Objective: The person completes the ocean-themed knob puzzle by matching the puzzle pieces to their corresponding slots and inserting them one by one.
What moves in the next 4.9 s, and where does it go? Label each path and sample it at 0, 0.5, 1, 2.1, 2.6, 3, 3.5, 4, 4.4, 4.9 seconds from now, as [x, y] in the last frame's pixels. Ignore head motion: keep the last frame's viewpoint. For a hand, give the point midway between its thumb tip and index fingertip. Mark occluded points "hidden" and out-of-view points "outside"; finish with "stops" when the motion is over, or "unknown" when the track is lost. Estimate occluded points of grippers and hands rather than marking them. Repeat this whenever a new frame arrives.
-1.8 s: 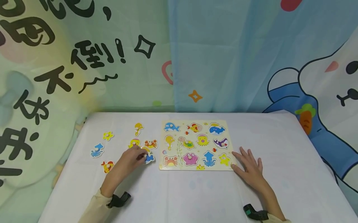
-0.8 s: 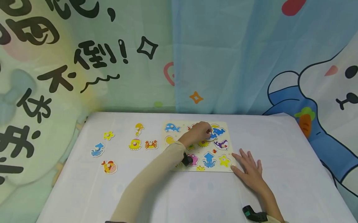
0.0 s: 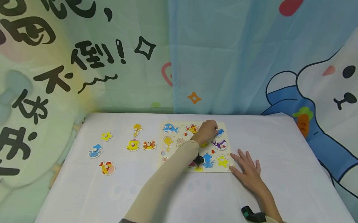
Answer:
orange crab puzzle piece: [149, 146] [149, 146] [149, 146] [149, 146] [149, 146] [149, 146] [150, 145] [165, 161] [170, 162] [171, 162]
left hand: [223, 130] [222, 130] [224, 131] [216, 166] [187, 177] [163, 150] [160, 145] [172, 158] [178, 161] [179, 161]

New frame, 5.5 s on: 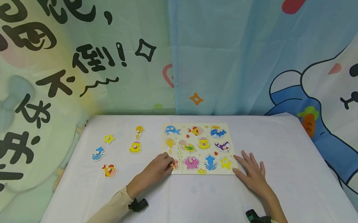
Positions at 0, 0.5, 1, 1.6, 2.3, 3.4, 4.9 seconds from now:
red and yellow fish puzzle piece: [110, 171] [110, 171] [110, 171] [110, 171] [111, 169] [144, 158] [197, 131]
left hand: [180, 164] [180, 166] [178, 170] [175, 175] [125, 166] [151, 155] [204, 130]

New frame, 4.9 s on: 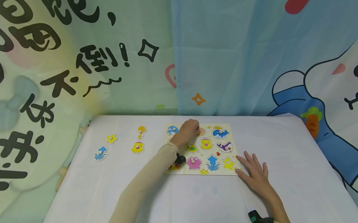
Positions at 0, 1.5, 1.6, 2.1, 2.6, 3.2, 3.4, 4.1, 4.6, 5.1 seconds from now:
yellow jellyfish puzzle piece: [142, 131] [142, 131] [142, 131] [142, 131] [141, 131] [141, 130] [141, 130] [165, 142] [173, 144] [173, 144]
left hand: [206, 130] [207, 130] [207, 131] [201, 130] [166, 121] [151, 131] [150, 131] [173, 141] [180, 145] [182, 145]

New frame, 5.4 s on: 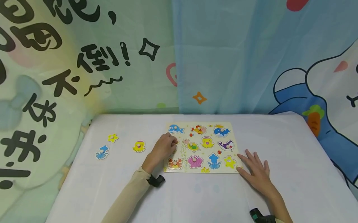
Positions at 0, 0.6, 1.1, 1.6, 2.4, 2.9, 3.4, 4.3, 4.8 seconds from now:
blue squid puzzle piece: [102, 152] [102, 152] [102, 152] [102, 152] [104, 151] [105, 151] [112, 149] [197, 164] [216, 161]
left hand: [183, 144] [183, 144] [169, 144] [135, 152] [114, 150] [114, 151] [121, 148] [201, 162] [220, 159]

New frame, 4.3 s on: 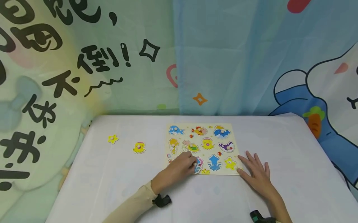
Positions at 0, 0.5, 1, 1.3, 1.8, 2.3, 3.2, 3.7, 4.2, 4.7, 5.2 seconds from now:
blue squid puzzle piece: [197, 165] [216, 163] stops
yellow starfish puzzle piece: [113, 139] [113, 139] [113, 139] [113, 139] [113, 139] [113, 139] [113, 139] [114, 138] [127, 137] [173, 145] [210, 160]
left hand: [201, 163] [220, 160] [220, 161] [221, 161] [222, 160] [221, 161] [157, 144] [122, 137] [137, 136] [178, 144] [214, 158]

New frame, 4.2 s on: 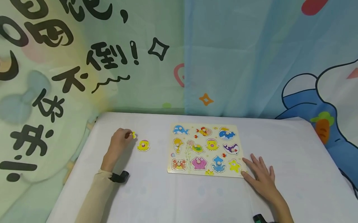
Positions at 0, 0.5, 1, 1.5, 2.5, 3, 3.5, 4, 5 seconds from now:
yellow starfish puzzle piece: [133, 135] [177, 145] [215, 161] [235, 166] [237, 166] [237, 166] [237, 167] stops
left hand: [142, 135] [182, 144] [218, 159] [239, 163] [241, 164] [241, 165] [242, 165] [223, 153] [153, 144]

